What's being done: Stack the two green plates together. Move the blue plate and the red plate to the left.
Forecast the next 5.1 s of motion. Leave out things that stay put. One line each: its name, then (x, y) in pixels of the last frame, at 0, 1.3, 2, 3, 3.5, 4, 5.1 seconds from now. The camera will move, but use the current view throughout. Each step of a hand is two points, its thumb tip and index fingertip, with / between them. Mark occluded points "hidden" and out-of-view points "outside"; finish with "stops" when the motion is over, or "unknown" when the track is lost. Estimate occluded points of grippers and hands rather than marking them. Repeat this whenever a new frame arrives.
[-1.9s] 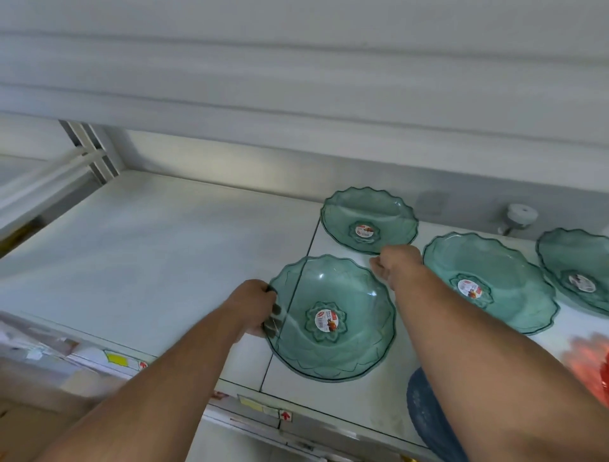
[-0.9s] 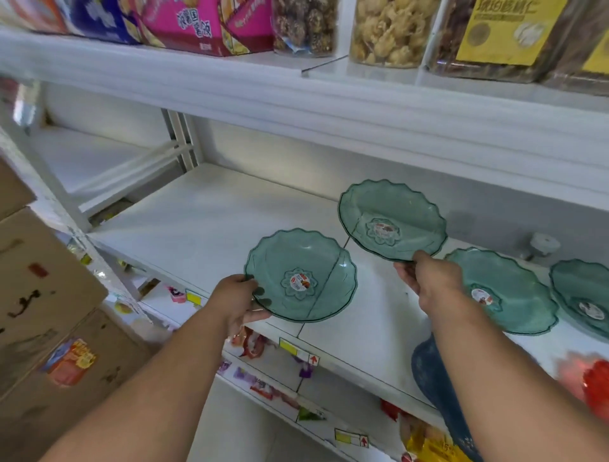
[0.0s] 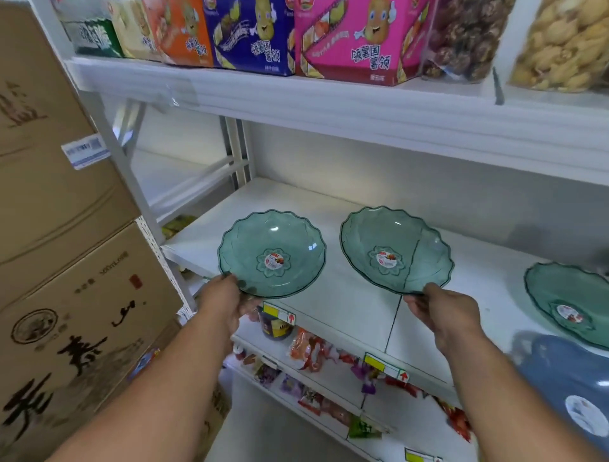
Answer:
green scalloped plate: (272, 254) (255, 209) (261, 200) (268, 196) stops
green scalloped plate: (395, 251) (339, 215) (323, 203) (302, 197) (269, 190) stops
left hand: (237, 279)/(243, 275) (226, 223)/(232, 216) (233, 205)/(236, 206) (238, 202)/(241, 203) (236, 209)/(236, 205) (245, 204)/(239, 203) (368, 254)/(374, 234)
right hand: (425, 292)/(417, 293) (351, 239)/(344, 240) (325, 220)/(326, 221) (305, 210)/(302, 211) (274, 195)/(276, 194) (280, 204)/(280, 210) (392, 271)/(419, 266)

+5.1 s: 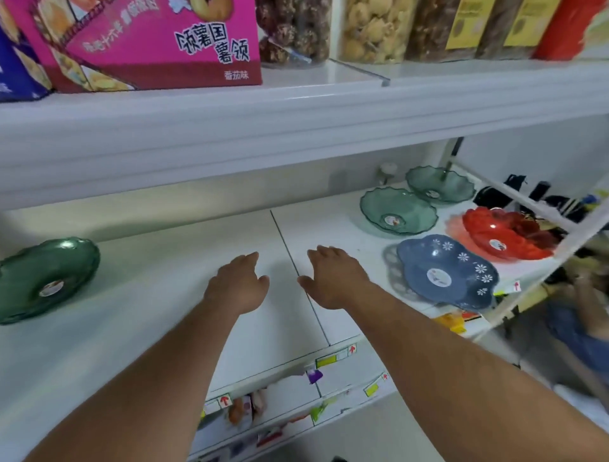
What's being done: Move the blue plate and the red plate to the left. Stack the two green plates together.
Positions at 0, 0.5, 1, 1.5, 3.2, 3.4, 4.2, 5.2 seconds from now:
green scalloped plate: (398, 211) (398, 211) (398, 211) (398, 211) (409, 209) (412, 208) (412, 212) (333, 358)
green scalloped plate: (440, 185) (440, 185) (440, 185) (440, 185) hidden (437, 185) (426, 176) (353, 234)
left hand: (266, 274)/(254, 249) (344, 272)/(329, 246) (436, 259)/(412, 238) (434, 236)/(410, 220) (397, 229)/(395, 229) (400, 230)/(397, 228) (392, 247)/(396, 239) (301, 437)/(298, 427)
right hand: (301, 276)/(314, 254) (385, 272)/(397, 250) (494, 256)/(493, 240) (487, 234)/(487, 221) unknown

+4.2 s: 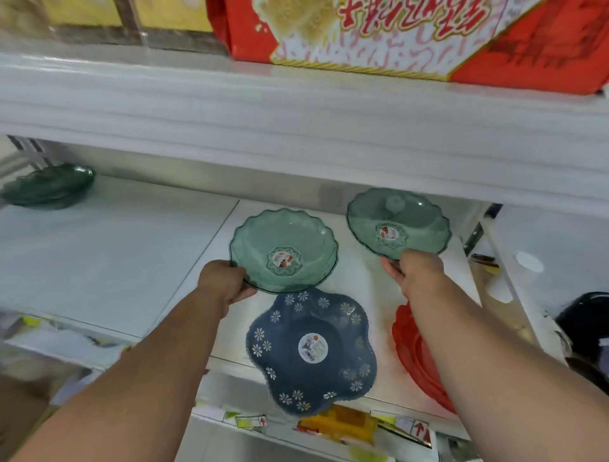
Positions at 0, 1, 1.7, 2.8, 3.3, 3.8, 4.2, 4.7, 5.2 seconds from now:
green scalloped plate: (284, 251) (54, 306) (77, 242) (117, 212) (138, 209) (149, 199) stops
green scalloped plate: (398, 225) (225, 243) (210, 218) (188, 206) (185, 207) (182, 201) (156, 189) (146, 191) (151, 197)
left hand: (244, 277)/(251, 272) outside (13, 275)/(11, 266) (49, 226)/(49, 218) (74, 219)/(77, 214) (87, 206)/(92, 207) (70, 216)/(79, 213) (45, 214)/(40, 209) (48, 219)/(61, 215)
right hand: (395, 256)/(392, 248) (215, 290)/(208, 285) (194, 244)/(187, 244) (151, 226)/(143, 227) (143, 224)/(134, 224) (138, 219)/(131, 217) (114, 206)/(108, 204) (115, 205)/(106, 205) (121, 209)/(113, 210)

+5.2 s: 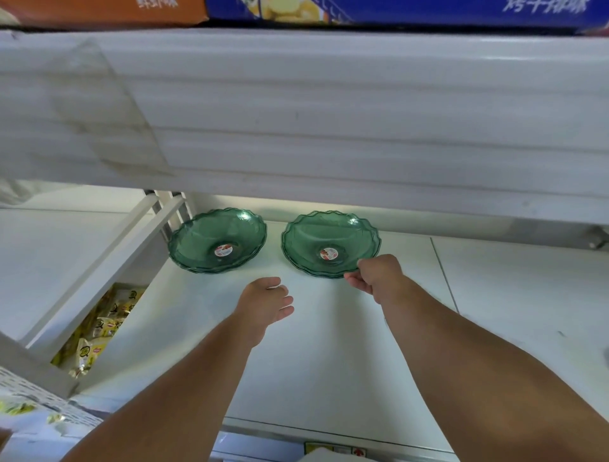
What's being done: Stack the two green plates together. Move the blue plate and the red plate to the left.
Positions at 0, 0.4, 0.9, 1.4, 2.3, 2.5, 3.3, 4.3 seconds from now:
left hand: (285, 293)/(281, 284) (291, 289)/(286, 279) (347, 299)/(338, 269) (505, 351)/(488, 309) outside outside outside outside
right hand: (362, 269)/(357, 272) (364, 263)/(368, 274) (373, 300)/(388, 275) (543, 367)/(553, 333) outside outside outside outside

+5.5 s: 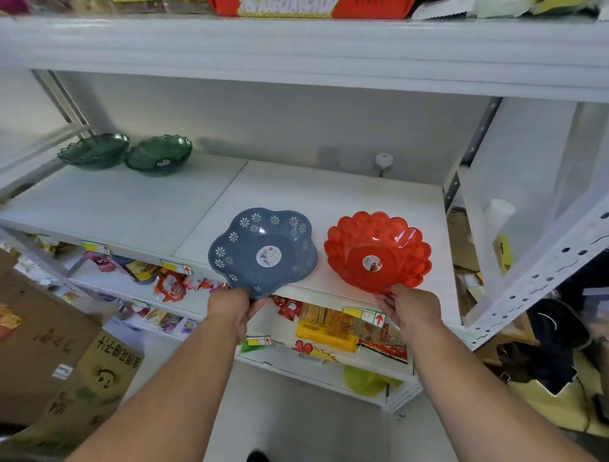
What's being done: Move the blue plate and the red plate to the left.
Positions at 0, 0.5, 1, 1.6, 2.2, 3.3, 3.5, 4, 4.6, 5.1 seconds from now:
blue flower-patterned plate: (264, 251) (157, 256) (44, 255) (19, 224) (16, 203) (40, 196) stops
red scalloped plate: (378, 252) (282, 242) (183, 233) (151, 208) (140, 201) (109, 202) (106, 202) (99, 201) stops
left hand: (254, 293)/(257, 283) (147, 304)/(144, 294) (19, 307)/(16, 294) (7, 260)/(6, 254) (9, 234)/(3, 226) (19, 219)/(25, 215) (16, 218)/(23, 215) (11, 217)/(21, 218) outside (23, 172)/(26, 171)
right hand: (387, 288)/(384, 291) (294, 273)/(293, 276) (183, 264)/(181, 264) (150, 229)/(147, 233) (139, 219)/(135, 222) (96, 220)/(92, 223) (94, 221)/(89, 223) (85, 222)/(82, 222) (88, 212)/(80, 219) (93, 169)/(104, 177)

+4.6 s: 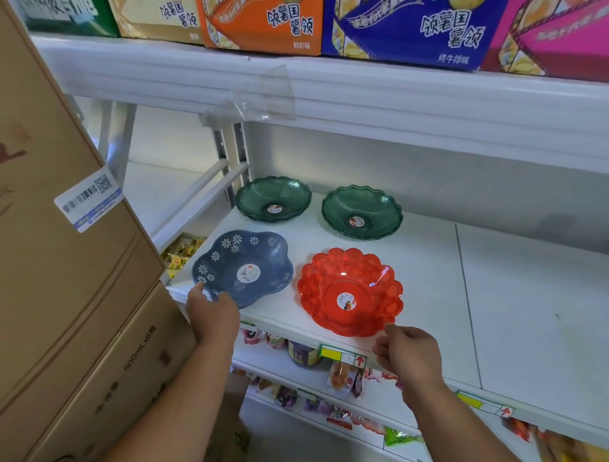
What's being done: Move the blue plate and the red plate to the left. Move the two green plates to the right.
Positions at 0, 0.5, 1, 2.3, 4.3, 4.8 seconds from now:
green scalloped plate: (274, 201) (274, 201) (274, 201) (276, 201) (426, 235) (518, 265)
green scalloped plate: (274, 198) (274, 198) (274, 198) (276, 198) (429, 232) (524, 261)
green scalloped plate: (362, 215) (362, 215) (362, 215) (361, 219) (572, 283) outside
green scalloped plate: (362, 211) (362, 211) (362, 211) (361, 215) (575, 279) outside
left hand: (222, 298)/(206, 283) (268, 251)/(258, 245) (270, 235)/(263, 228) (259, 203)/(252, 208) (414, 254)/(410, 251) (523, 293)/(503, 285)
right hand: (391, 326)/(380, 337) (393, 262)/(392, 269) (383, 228)/(385, 235) (375, 238)/(372, 232) (607, 329)/(602, 323) outside

